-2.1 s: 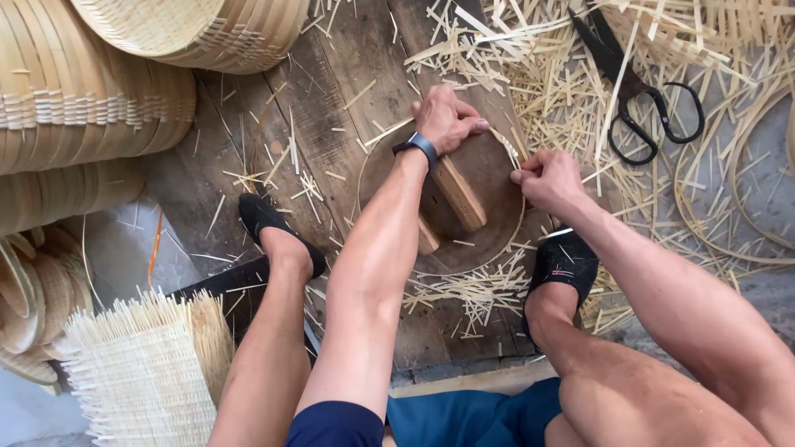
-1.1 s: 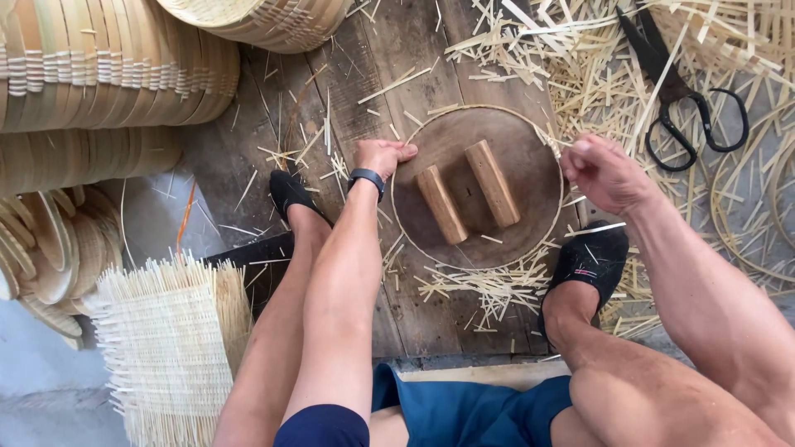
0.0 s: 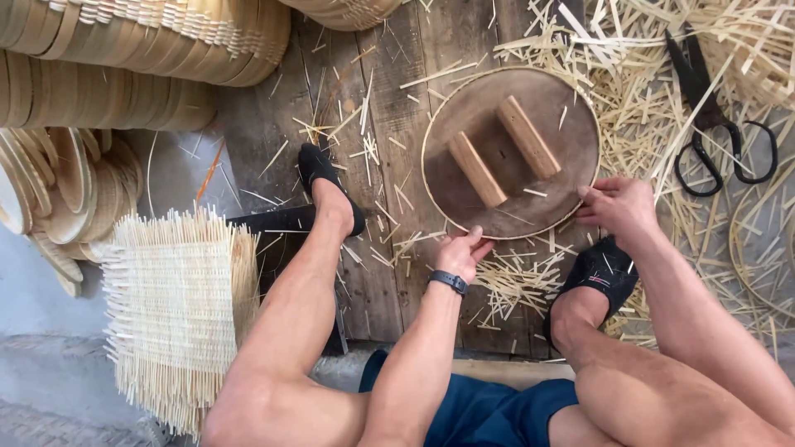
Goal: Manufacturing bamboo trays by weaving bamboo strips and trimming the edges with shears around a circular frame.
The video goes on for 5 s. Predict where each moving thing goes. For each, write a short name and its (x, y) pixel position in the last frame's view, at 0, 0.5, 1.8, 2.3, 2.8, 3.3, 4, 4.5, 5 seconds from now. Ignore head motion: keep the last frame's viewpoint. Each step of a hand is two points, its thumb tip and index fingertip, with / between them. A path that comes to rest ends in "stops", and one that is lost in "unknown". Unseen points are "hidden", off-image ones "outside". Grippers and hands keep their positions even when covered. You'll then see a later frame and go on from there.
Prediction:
round wooden mold with two handles: (511, 154) (507, 150) (609, 203) (541, 168) (549, 196) (535, 181) (537, 159) (537, 159) (526, 160)
round woven bamboo tray: (511, 154) (509, 150) (444, 101) (464, 142) (526, 146) (543, 114) outside outside outside
left hand: (477, 233)/(471, 230) (472, 221)/(469, 223) (348, 87)/(372, 89) (361, 88)/(386, 99) (521, 146)/(504, 115) (473, 204)/(492, 191) outside outside (263, 322)/(201, 295)
right hand: (581, 189)/(586, 192) (576, 190)/(579, 197) (637, 231)/(624, 209) (596, 225)/(577, 209) (599, 238)/(597, 226) (599, 232)/(596, 223) (598, 230)/(595, 226) (597, 234)/(594, 229) (572, 220)/(569, 236)

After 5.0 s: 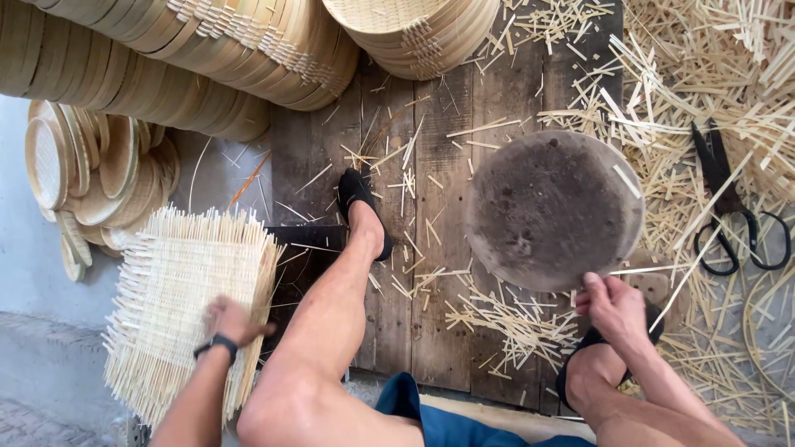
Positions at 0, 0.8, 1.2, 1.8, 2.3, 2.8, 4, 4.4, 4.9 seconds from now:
square woven bamboo mat: (184, 310) (524, 212) (550, 206) (552, 198) (543, 191) (544, 190) (528, 242) stops
thin bamboo hoop: hidden hidden hidden hidden hidden outside (660, 287) (648, 301) (573, 219)
left hand: (270, 327)/(215, 288) (436, 325)/(474, 283) (468, 226)/(440, 192) (461, 212)/(453, 201) (513, 288)/(548, 221) (510, 286)/(549, 224) (476, 172)/(557, 234) (488, 143)/(512, 210) (447, 163)/(443, 201)
right hand: (593, 273)/(587, 288) (663, 255)/(637, 255) (631, 231)/(638, 220) (638, 220)/(650, 210) (631, 219)/(647, 209) outside (561, 212)/(621, 168) (548, 177)/(591, 181) (666, 99)/(672, 139)

